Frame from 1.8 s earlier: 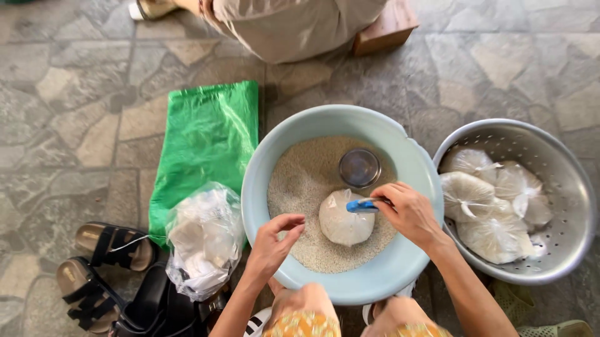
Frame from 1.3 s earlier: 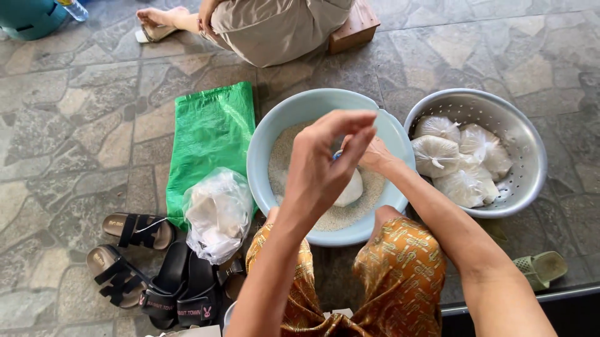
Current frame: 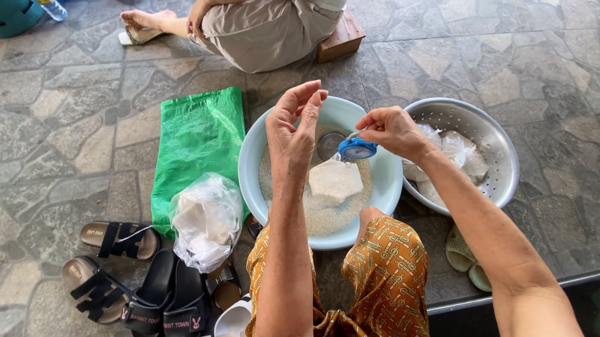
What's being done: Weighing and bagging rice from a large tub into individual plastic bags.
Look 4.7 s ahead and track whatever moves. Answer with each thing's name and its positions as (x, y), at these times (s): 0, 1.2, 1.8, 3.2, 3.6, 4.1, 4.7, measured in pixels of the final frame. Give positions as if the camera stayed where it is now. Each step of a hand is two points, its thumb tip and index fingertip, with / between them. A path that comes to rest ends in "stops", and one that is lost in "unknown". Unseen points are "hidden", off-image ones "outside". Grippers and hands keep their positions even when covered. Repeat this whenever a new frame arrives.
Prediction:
blue hanging scale: (357, 149) (399, 91) (368, 139) (358, 148) (360, 144) (375, 141) (395, 169)
clear plastic bag of rice: (335, 183) (360, 147) (351, 177) (338, 189) (339, 183) (339, 198) (339, 198)
left hand: (316, 99)/(317, 83) (342, 147)/(334, 142) (338, 190)/(339, 183) (328, 174)/(327, 176) (339, 172)/(340, 164) (317, 177)/(317, 169) (317, 172)/(316, 171)
right hand: (362, 137)/(359, 131) (404, 62)/(403, 47) (372, 148)/(368, 143) (379, 158)/(376, 154) (379, 152)/(376, 150) (398, 149)/(396, 145) (423, 169)/(420, 166)

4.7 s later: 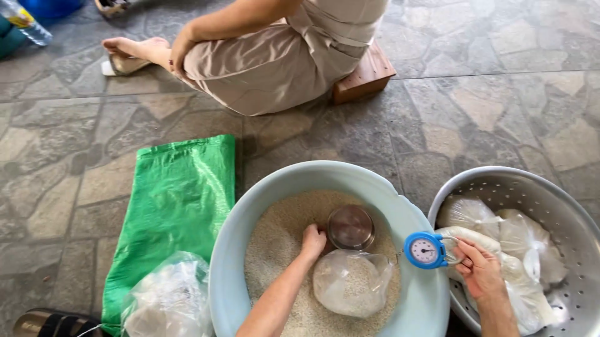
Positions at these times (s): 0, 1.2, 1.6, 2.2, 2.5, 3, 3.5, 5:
blue hanging scale: (425, 250) (401, 228) (387, 266) (392, 262) (389, 257) (394, 252) stops
clear plastic bag of rice: (352, 283) (355, 273) (352, 279) (352, 280) (350, 276) (357, 276) (357, 276) (328, 271)
small steel cup: (350, 227) (350, 227) (350, 227) (350, 227) (350, 227) (341, 220) (296, 238) (354, 279)
left hand: (323, 232)/(323, 229) (350, 295)/(333, 269) (347, 277)/(330, 290) (322, 282)/(316, 270) (327, 291)/(320, 279) (325, 294)/(318, 282) (283, 275)/(283, 272) (319, 275)/(321, 259)
right hand: (463, 245)/(459, 239) (409, 211)/(409, 208) (394, 248)/(393, 243) (390, 240)/(390, 238) (382, 230)/(385, 227) (360, 221)/(369, 206) (309, 255)/(314, 235) (377, 288)/(374, 270)

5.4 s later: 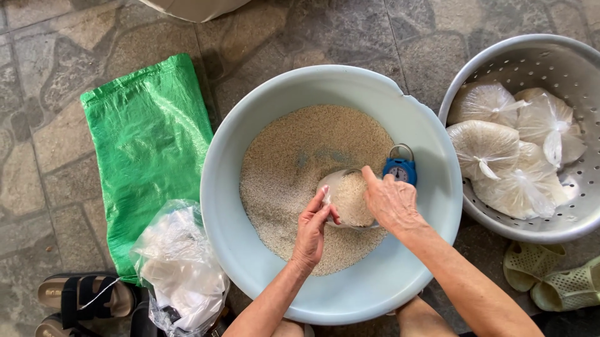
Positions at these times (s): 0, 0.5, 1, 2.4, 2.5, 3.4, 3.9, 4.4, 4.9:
blue hanging scale: (399, 172) (399, 172) (399, 172) (399, 172) (394, 177) (391, 176) (358, 191) (351, 196) (340, 204)
small steel cup: (355, 198) (367, 205) (369, 206) (306, 150) stops
left hand: (329, 207)/(327, 186) (331, 209)/(331, 189) (327, 209)/(325, 187) (343, 209)/(345, 215) (344, 208)/(349, 214) (344, 195)/(350, 192) (348, 186)/(356, 180) (350, 190)/(356, 187) (342, 192)/(343, 193)
right hand: (369, 190)/(370, 174) (371, 187)/(376, 183) (366, 184)/(375, 186) (369, 183)/(368, 180) (392, 156)/(388, 147) (423, 178)/(425, 170) (405, 191)/(403, 180) (400, 199)/(401, 187) (391, 206)/(394, 196)

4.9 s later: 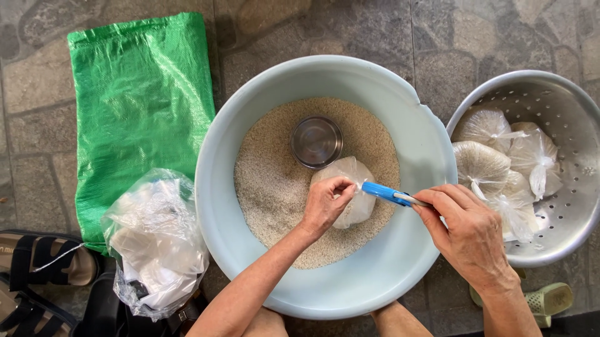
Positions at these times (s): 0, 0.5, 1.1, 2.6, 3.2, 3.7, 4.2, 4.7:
blue hanging scale: (383, 193) (387, 203) (391, 212) (402, 184) (407, 218) (458, 246) (590, 322) outside
clear plastic bag of rice: (345, 191) (346, 209) (361, 229) (380, 217) (381, 231) (396, 256) (434, 322) outside
left hand: (353, 188)/(353, 189) (325, 193)/(326, 188) (285, 329)/(285, 311) outside/(497, 335) outside outside outside/(438, 320) outside/(436, 322)
right hand: (417, 206)/(421, 197) (414, 207)/(418, 197) (394, 192)/(397, 186) (407, 164)/(405, 161) (407, 187)/(413, 163) (465, 215)/(483, 163) outside unknown

